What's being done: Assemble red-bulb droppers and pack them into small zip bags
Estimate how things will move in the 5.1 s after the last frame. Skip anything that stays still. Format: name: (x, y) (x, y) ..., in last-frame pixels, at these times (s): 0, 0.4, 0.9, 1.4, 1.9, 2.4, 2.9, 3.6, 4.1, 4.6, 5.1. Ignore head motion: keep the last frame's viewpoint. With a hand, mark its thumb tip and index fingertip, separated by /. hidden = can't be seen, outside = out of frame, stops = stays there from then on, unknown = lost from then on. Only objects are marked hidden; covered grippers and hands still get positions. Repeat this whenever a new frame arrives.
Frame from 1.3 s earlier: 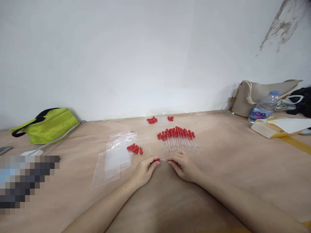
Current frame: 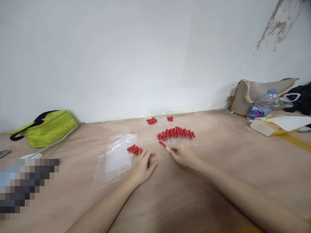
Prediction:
red rubber bulb: (141, 151) (141, 151) (141, 151) (141, 151) (152, 158) (154, 158) (156, 159) (157, 165) (158, 163) (170, 139) hidden
clear glass dropper tube: hidden hidden hidden (149, 144) (158, 139) (165, 158) (163, 157) (163, 164) (164, 161) hidden hidden
left hand: (156, 162)/(156, 156) (157, 163)/(157, 164) (157, 164)/(157, 164) (143, 154)/(141, 155) (149, 161)/(152, 157) (154, 160)/(156, 159) (155, 161)/(159, 160) (159, 166)/(160, 168) (160, 164)/(163, 164) (155, 162)/(155, 160) (156, 162)/(155, 163)
right hand: (170, 150)/(172, 155) (166, 137)/(168, 140) (159, 141)/(162, 144) (151, 143)/(152, 143) (159, 141)/(159, 141) (170, 160)/(166, 160) (169, 160)/(166, 160) (169, 162)/(165, 164) (168, 163)/(165, 165) (167, 140)/(168, 144) (163, 139)/(165, 141)

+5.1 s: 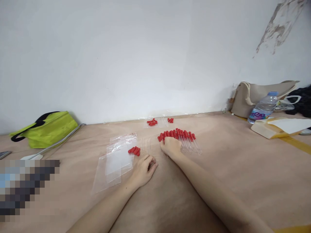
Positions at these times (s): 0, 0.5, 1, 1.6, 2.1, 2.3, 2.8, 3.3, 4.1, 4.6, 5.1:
red rubber bulb: (131, 150) (134, 149) (136, 148) (132, 144) (157, 159) (156, 159) (157, 161) (158, 165) (156, 164) (166, 140) hidden
clear glass dropper tube: hidden hidden (150, 146) (173, 148) (165, 158) (164, 158) (163, 160) (165, 163) (163, 164) (170, 145) hidden
left hand: (156, 163)/(156, 165) (133, 147)/(136, 146) (140, 148)/(141, 148) (138, 146)/(136, 142) (158, 161)/(161, 161) (158, 162)/(160, 161) (159, 162)/(161, 162) (161, 166)/(164, 168) (160, 165)/(162, 166) (154, 164)/(153, 167) (154, 165)/(153, 167)
right hand: (163, 140)/(165, 143) (152, 145)/(154, 143) (151, 147)/(154, 140) (176, 152)/(173, 149) (170, 160)/(165, 157) (170, 161)/(165, 158) (170, 163)/(164, 160) (171, 163)/(164, 163) (166, 164)/(165, 167) (167, 144)/(169, 149) (157, 143)/(161, 145)

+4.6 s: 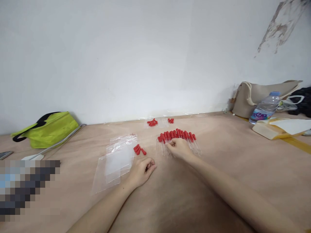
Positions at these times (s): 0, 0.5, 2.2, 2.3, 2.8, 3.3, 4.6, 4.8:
red rubber bulb: (136, 148) (136, 148) hidden (149, 152) (156, 160) (157, 162) (161, 142) (156, 135)
clear glass dropper tube: hidden hidden (163, 142) (167, 141) (165, 158) (164, 162) (167, 149) (159, 142)
right hand: (167, 144)/(169, 150) (158, 144)/(161, 146) (165, 141)/(167, 147) (169, 144)/(168, 147) (172, 160)/(167, 161) (170, 162)/(166, 164) (169, 152)/(170, 157) (162, 142)/(164, 148)

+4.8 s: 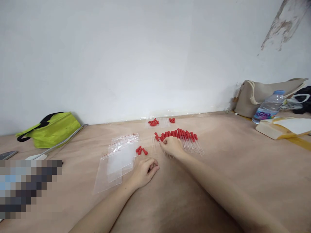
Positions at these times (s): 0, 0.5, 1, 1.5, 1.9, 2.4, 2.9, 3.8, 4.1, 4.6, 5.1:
red rubber bulb: (138, 149) (138, 149) (138, 149) (136, 149) (148, 149) (158, 160) (158, 162) (159, 169) (159, 165) (159, 134) hidden
clear glass dropper tube: hidden hidden hidden hidden (174, 148) (167, 158) (166, 162) (166, 167) (165, 164) (162, 141) hidden
left hand: (157, 167)/(157, 169) (157, 167)/(157, 169) (136, 147)/(137, 146) (136, 148)/(136, 150) (147, 151)/(150, 149) (160, 162)/(160, 159) (160, 164)/(162, 163) (163, 169)/(163, 170) (156, 163)/(163, 161) (161, 170)/(163, 170) (149, 154)/(151, 154)
right hand: (163, 142)/(165, 148) (160, 144)/(163, 146) (156, 146)/(157, 146) (156, 144)/(156, 146) (178, 153)/(173, 150) (174, 161)/(169, 161) (173, 163)/(169, 163) (172, 166)/(171, 170) (170, 166)/(170, 168) (161, 140)/(163, 144) (157, 140)/(160, 144)

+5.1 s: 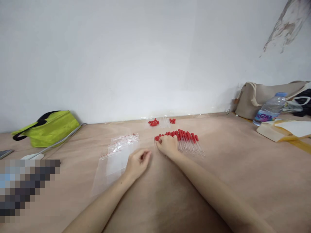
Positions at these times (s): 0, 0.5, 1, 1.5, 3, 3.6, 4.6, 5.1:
red rubber bulb: (140, 151) (140, 151) (154, 152) (159, 161) (158, 162) (151, 149) (155, 140) (155, 140)
clear glass dropper tube: hidden hidden (178, 147) (167, 159) (166, 162) (159, 158) (159, 149) (159, 149)
left hand: (150, 155)/(152, 155) (142, 152)/(142, 149) (155, 154)/(157, 153) (161, 162)/(162, 162) (161, 164)/(163, 162) (157, 150)/(157, 154) (149, 144)/(144, 141) (149, 153)/(147, 143)
right hand: (158, 141)/(160, 144) (155, 142)/(155, 141) (180, 151)/(175, 147) (176, 161)/(171, 161) (171, 164)/(167, 165) (167, 169)/(167, 168) (174, 164)/(172, 166) (174, 164)/(172, 166)

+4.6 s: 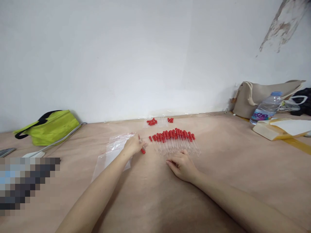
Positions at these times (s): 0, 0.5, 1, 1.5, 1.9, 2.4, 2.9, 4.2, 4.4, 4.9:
red rubber bulb: (143, 151) (144, 151) (145, 150) (152, 156) (157, 161) (160, 159) (162, 166) (150, 133) (152, 135) (152, 137)
clear glass dropper tube: hidden hidden (148, 142) (179, 144) (170, 152) (167, 157) (169, 164) (154, 142) (156, 143) (156, 146)
left hand: (147, 142)/(141, 139) (147, 151)/(145, 142) (148, 152)/(148, 146) (159, 164)/(162, 159) (159, 163)/(160, 164) (160, 161)/(163, 161) (165, 166)/(167, 168) (156, 137)/(151, 132) (159, 138)/(153, 134) (149, 147)/(148, 140)
right hand: (170, 161)/(168, 163) (170, 161)/(168, 163) (167, 157)/(165, 158) (178, 145)/(177, 150) (176, 153)/(171, 151) (173, 159)/(169, 159) (174, 163)/(169, 164) (173, 161)/(169, 157) (172, 162)/(169, 158) (177, 162)/(171, 159)

